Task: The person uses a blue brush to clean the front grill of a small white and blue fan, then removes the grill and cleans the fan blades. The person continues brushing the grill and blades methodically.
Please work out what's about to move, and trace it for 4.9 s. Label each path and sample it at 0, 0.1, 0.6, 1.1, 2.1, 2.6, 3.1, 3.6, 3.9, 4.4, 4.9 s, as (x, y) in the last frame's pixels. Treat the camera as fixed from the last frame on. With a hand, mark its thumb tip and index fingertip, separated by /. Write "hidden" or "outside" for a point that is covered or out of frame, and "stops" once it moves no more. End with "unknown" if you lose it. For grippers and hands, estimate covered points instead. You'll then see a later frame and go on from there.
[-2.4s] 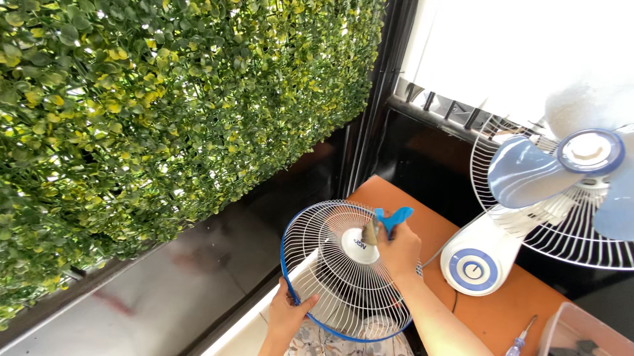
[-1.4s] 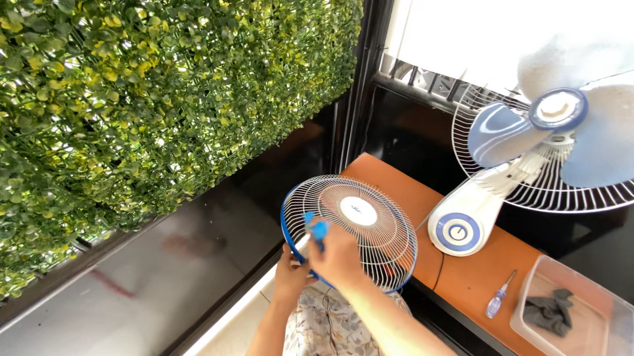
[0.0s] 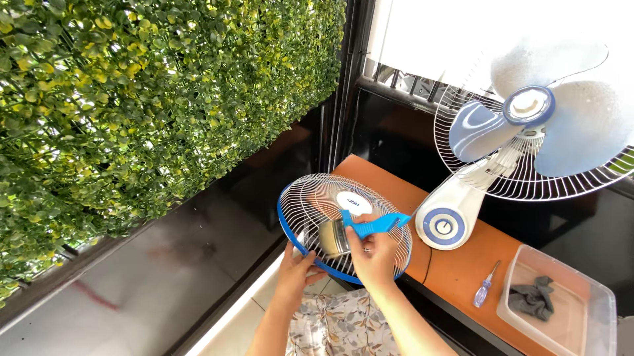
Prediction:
blue-rimmed wire fan grill: (344, 228) (343, 229) (341, 226) (333, 222) (326, 231) stops
blue-handled brush: (363, 229) (373, 230) (352, 233) (422, 224) (353, 226) (362, 221) (408, 223) (350, 231) (417, 231) (390, 236) (355, 224)
left hand: (313, 252)/(297, 234) (311, 253)/(302, 238) (315, 263)/(302, 242) (300, 246)/(299, 244) (307, 256)/(263, 251) (306, 258)/(260, 252) (305, 259)/(259, 253) (310, 252)/(265, 249) (310, 254)/(263, 252) (305, 254)/(259, 252) (306, 260)/(262, 252)
right hand: (350, 231)/(357, 223) (363, 231)/(370, 224) (347, 232)/(355, 227) (408, 221)/(415, 219) (348, 230)/(353, 221) (349, 220)/(357, 218) (401, 221)/(408, 218) (340, 235)/(346, 229) (409, 230)/(414, 225) (382, 239)/(386, 230) (349, 229)/(352, 221)

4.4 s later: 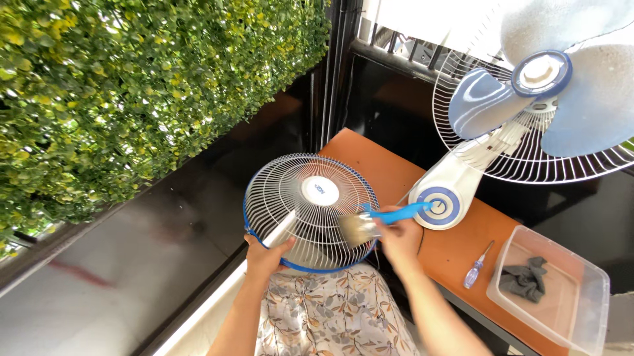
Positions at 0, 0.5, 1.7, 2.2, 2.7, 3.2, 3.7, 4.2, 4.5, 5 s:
blue-rimmed wire fan grill: (312, 213) (315, 213) (315, 194) (344, 165) (342, 170) (341, 179) (329, 175) (329, 179) (325, 180) (323, 183)
blue-handled brush: (383, 218) (346, 206) (366, 167) (426, 166) (418, 176) (385, 156) (409, 139) (460, 139) (361, 141) (440, 141)
left hand: (292, 239)/(244, 236) (294, 244)/(248, 236) (274, 202)/(255, 183) (285, 146)/(281, 146) (307, 136)/(302, 132) (315, 139)/(307, 141) (300, 136)/(292, 137) (293, 144)/(286, 148) (291, 142)/(284, 148) (284, 146)/(278, 151)
right hand: (375, 221)/(380, 212) (340, 211)/(343, 202) (352, 170)/(357, 157) (408, 166)/(415, 151) (399, 176)/(405, 161) (369, 161)/(371, 143) (393, 138)/(400, 125) (446, 132)/(453, 125) (354, 141)/(359, 130) (423, 133)/(433, 128)

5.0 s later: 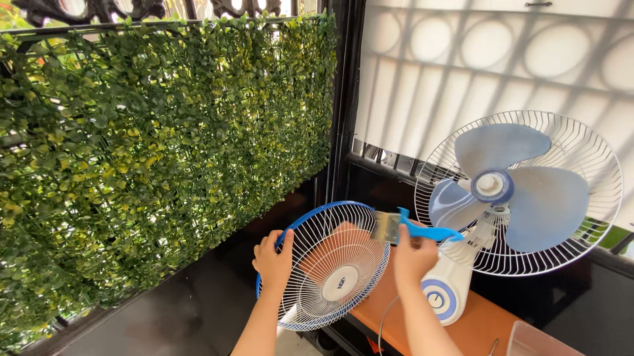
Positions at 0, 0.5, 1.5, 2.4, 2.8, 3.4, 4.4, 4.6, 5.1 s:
blue-rimmed wire fan grill: (324, 266) (323, 260) (314, 274) (342, 254) (336, 253) (324, 255) (320, 252) (318, 253) (309, 252)
blue-handled brush: (416, 230) (411, 229) (422, 251) (422, 231) (384, 243) (383, 219) (347, 240) (394, 224) (317, 279)
left hand: (292, 233)/(287, 237) (277, 235)/(274, 240) (311, 229)/(299, 236) (312, 229)/(321, 214) (324, 219)/(330, 208) (311, 221)/(316, 211) (282, 230)/(285, 216) (279, 231)/(282, 217) (263, 232)/(266, 218)
right hand: (402, 225)/(409, 220) (403, 224)/(410, 220) (413, 245)/(417, 241) (406, 230)/(412, 222) (366, 244)/(372, 231) (370, 219)/(377, 212) (337, 244)/(340, 232) (385, 224)/(391, 217) (313, 280)/(307, 269)

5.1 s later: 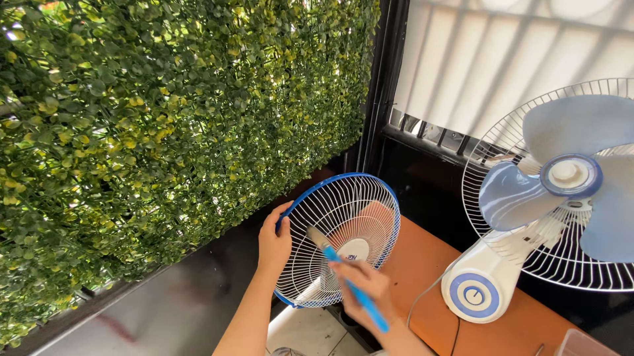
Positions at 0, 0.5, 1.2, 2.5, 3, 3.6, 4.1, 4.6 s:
blue-rimmed wire fan grill: (336, 240) (337, 240) (338, 240) (341, 250) (345, 252) stops
blue-handled brush: (345, 274) (383, 254) (415, 258) (427, 229) (348, 240) (391, 229) (436, 210) (386, 231)
left hand: (287, 215)/(291, 200) (292, 215)/(295, 200) (321, 226)/(301, 203) (318, 237)/(299, 212) (332, 238)/(318, 206) (338, 240)/(324, 207) (329, 240)/(317, 208) (323, 245)/(311, 212)
right hand: (339, 274)/(334, 262) (369, 249)/(370, 239) (409, 250)/(409, 246) (418, 230)/(420, 225) (359, 257)/(352, 253) (394, 235)/(385, 235) (438, 216)/(429, 218) (391, 240)/(385, 242)

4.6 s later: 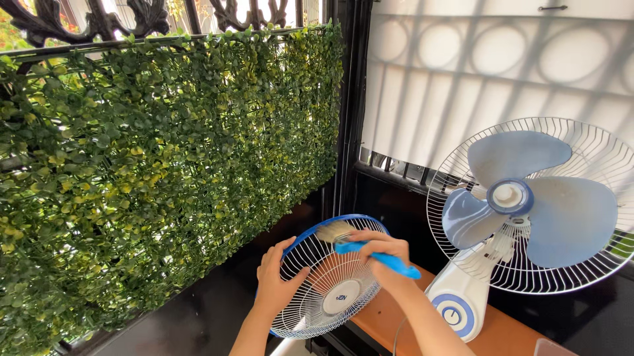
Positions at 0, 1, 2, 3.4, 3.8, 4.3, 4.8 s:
blue-rimmed wire fan grill: (329, 276) (330, 273) (305, 289) (370, 269) (374, 270) (362, 265) (355, 268)
blue-handled brush: (364, 250) (396, 238) (345, 268) (439, 258) (429, 250) (424, 272) (377, 267)
left hand: (308, 270)/(295, 239) (309, 269)/(296, 239) (325, 275)/(296, 245) (328, 261)/(320, 277) (340, 253)/(334, 249) (345, 228)/(342, 226) (334, 237)/(341, 227)
right hand: (369, 259)/(363, 260) (395, 244)/(388, 245) (349, 274)/(344, 275) (436, 258)/(428, 256) (432, 256)/(423, 252) (426, 275)/(416, 272) (381, 271)/(376, 275)

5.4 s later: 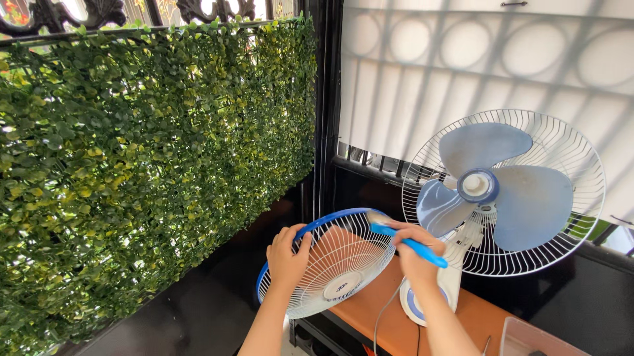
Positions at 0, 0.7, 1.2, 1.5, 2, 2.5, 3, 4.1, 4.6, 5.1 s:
blue-rimmed wire fan grill: (327, 263) (326, 264) (317, 264) (316, 266) (319, 264) (312, 267) stops
blue-handled brush: (404, 238) (386, 246) (406, 244) (347, 267) (407, 236) (365, 258) (322, 292) (383, 214) (311, 238) (359, 227)
left hand: (309, 234)/(307, 228) (307, 234)/(304, 226) (285, 242)/(284, 233) (287, 239)/(288, 229) (284, 242)/(288, 225) (272, 248)/(274, 230) (280, 243)/(276, 222) (262, 253)/(261, 247) (266, 253)/(263, 244) (272, 249)/(267, 239)
right hand: (397, 242)/(394, 241) (377, 249)/(377, 244) (395, 245)/(396, 244) (335, 272)/(336, 268) (398, 232)/(402, 232) (357, 262)/(360, 261) (311, 298)/(314, 300) (374, 217)/(376, 216) (307, 249)/(307, 245) (346, 233)/(347, 232)

